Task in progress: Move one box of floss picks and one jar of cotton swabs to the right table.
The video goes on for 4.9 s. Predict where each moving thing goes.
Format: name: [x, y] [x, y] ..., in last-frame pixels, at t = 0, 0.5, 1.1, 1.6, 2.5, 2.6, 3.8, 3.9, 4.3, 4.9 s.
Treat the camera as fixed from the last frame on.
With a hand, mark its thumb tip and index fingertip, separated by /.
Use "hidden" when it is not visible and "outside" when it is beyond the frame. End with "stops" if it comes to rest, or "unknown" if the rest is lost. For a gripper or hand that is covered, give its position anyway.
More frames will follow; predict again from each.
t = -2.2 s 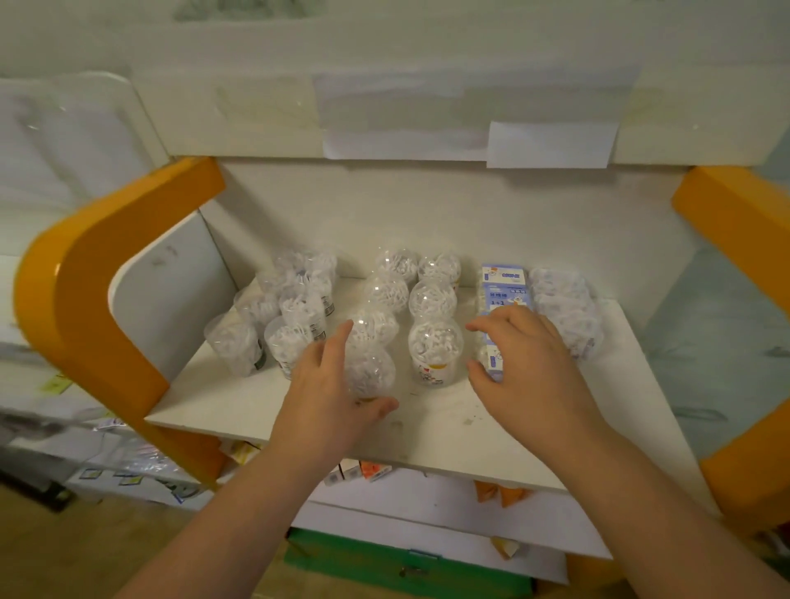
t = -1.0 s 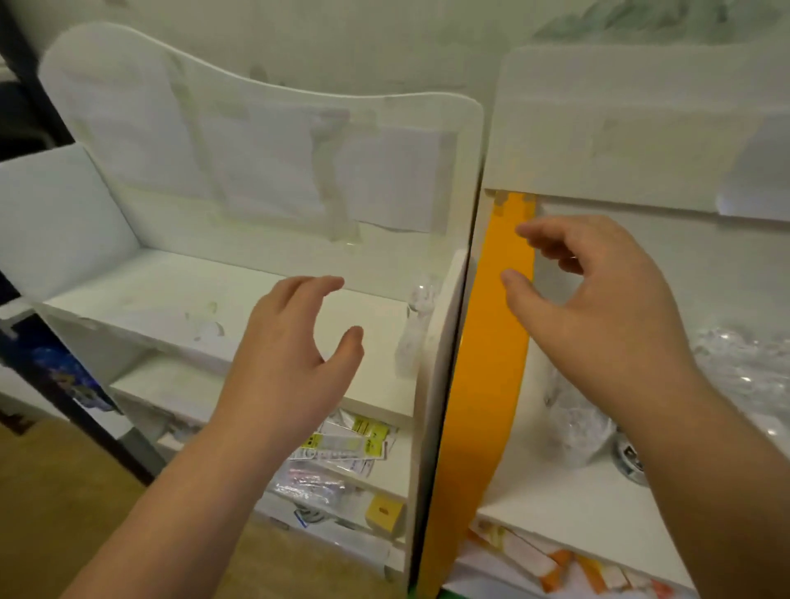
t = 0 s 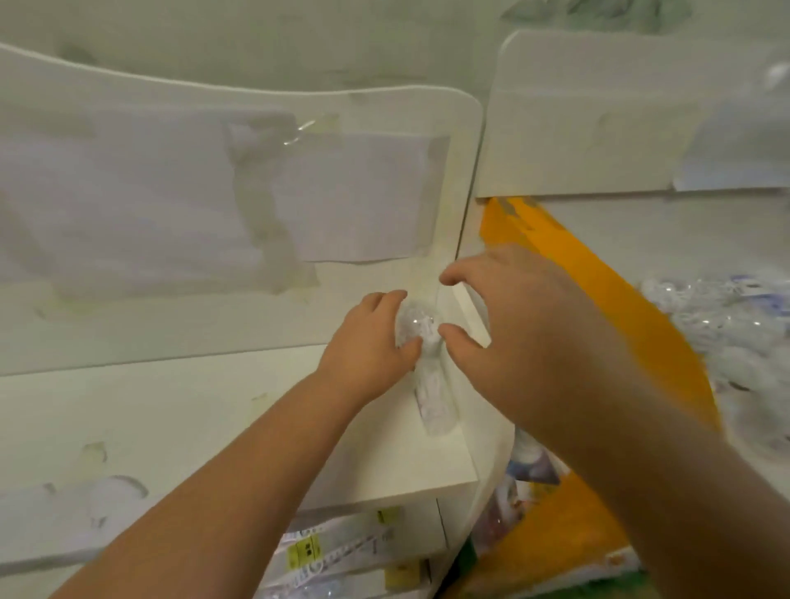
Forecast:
clear round jar of white swabs: [417, 325] [392, 322] [236, 350] [334, 308] outside outside outside outside stops
clear flat box of floss picks: [434, 395] [423, 386] [378, 381] [512, 316] outside outside outside outside outside outside
left hand: [420, 337]/[403, 291] [402, 343]/[385, 290] [262, 351]/[213, 290] [351, 298]/[302, 231] outside outside outside outside outside outside
right hand: [441, 322]/[440, 276] [402, 384]/[408, 352] [364, 385]/[367, 355] [519, 329]/[522, 247] outside outside outside outside outside outside

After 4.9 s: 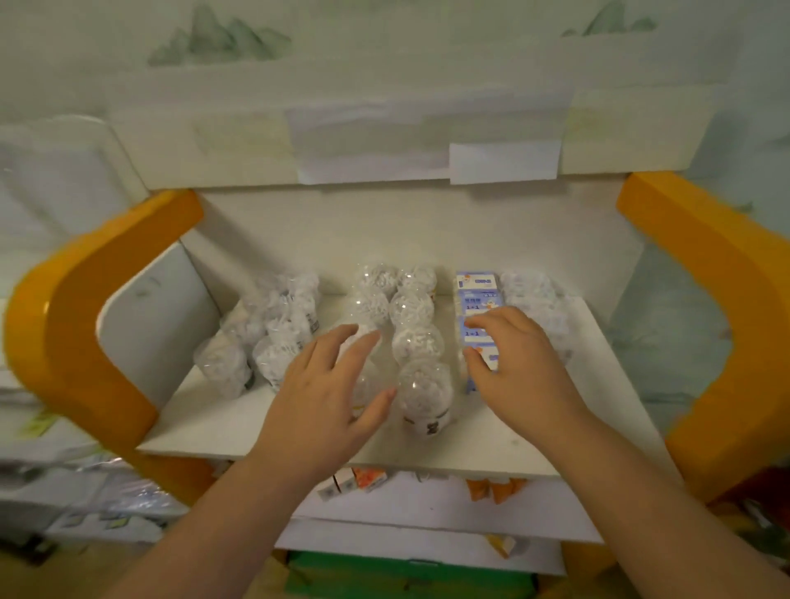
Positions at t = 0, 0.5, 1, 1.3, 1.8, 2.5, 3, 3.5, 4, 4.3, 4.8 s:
left hand: [390, 386]/[375, 334] [231, 348]/[224, 312] [230, 326]/[229, 300] [237, 326]/[236, 299] [240, 291]/[230, 270] [271, 267]/[267, 249] [363, 404]/[380, 308] [360, 404]/[382, 321] [406, 335]/[411, 291] [504, 377]/[495, 336] [493, 392]/[501, 309]
right hand: [470, 349]/[465, 323] [285, 325]/[288, 295] [270, 316]/[288, 295] [268, 313]/[285, 291] [285, 292]/[310, 271] [295, 261]/[312, 246] [390, 337]/[408, 299] [386, 337]/[404, 308] [508, 358]/[514, 328] [526, 369]/[554, 322] [525, 348]/[546, 310]

